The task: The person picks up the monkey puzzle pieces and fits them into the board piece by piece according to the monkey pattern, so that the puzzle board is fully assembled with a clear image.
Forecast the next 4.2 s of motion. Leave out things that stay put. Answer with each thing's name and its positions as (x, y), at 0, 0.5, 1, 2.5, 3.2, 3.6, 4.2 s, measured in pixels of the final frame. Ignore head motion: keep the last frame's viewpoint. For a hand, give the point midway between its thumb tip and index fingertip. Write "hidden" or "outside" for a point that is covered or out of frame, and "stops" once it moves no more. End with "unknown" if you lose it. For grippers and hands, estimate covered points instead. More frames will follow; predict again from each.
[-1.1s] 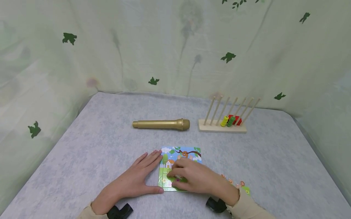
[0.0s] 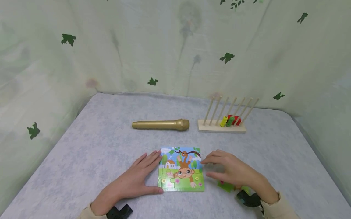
green puzzle piece with pink flower: (226, 185) (226, 185) (226, 185) (224, 179) (222, 177) (221, 175) (215, 173)
right hand: (198, 169) (202, 170) (211, 178) (217, 181) (216, 178) (216, 177) (210, 173)

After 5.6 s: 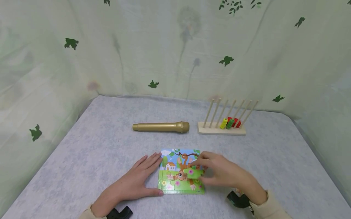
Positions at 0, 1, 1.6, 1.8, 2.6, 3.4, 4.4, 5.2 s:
green puzzle piece with pink flower: (194, 173) (183, 183) stops
right hand: (190, 173) (179, 184) (177, 184) (177, 184) (176, 184) (188, 181) (210, 181) (226, 187)

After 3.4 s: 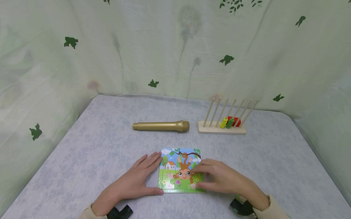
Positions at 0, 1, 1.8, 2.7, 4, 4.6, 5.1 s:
green puzzle piece with monkey arm: (244, 191) (244, 191) (244, 191) (244, 191) (239, 183) (231, 178) (220, 176)
right hand: (188, 180) (210, 180) (226, 186) (233, 189) (231, 184) (224, 180) (213, 177)

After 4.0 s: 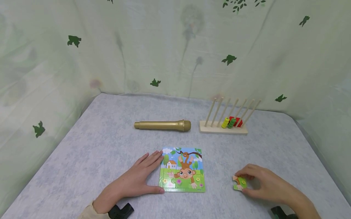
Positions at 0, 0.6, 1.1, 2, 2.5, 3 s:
green puzzle piece with monkey arm: (240, 183) (232, 178) (221, 176) (204, 177) (198, 179) (197, 181)
right hand: (232, 184) (225, 180) (214, 177) (198, 177) (192, 180) (189, 183)

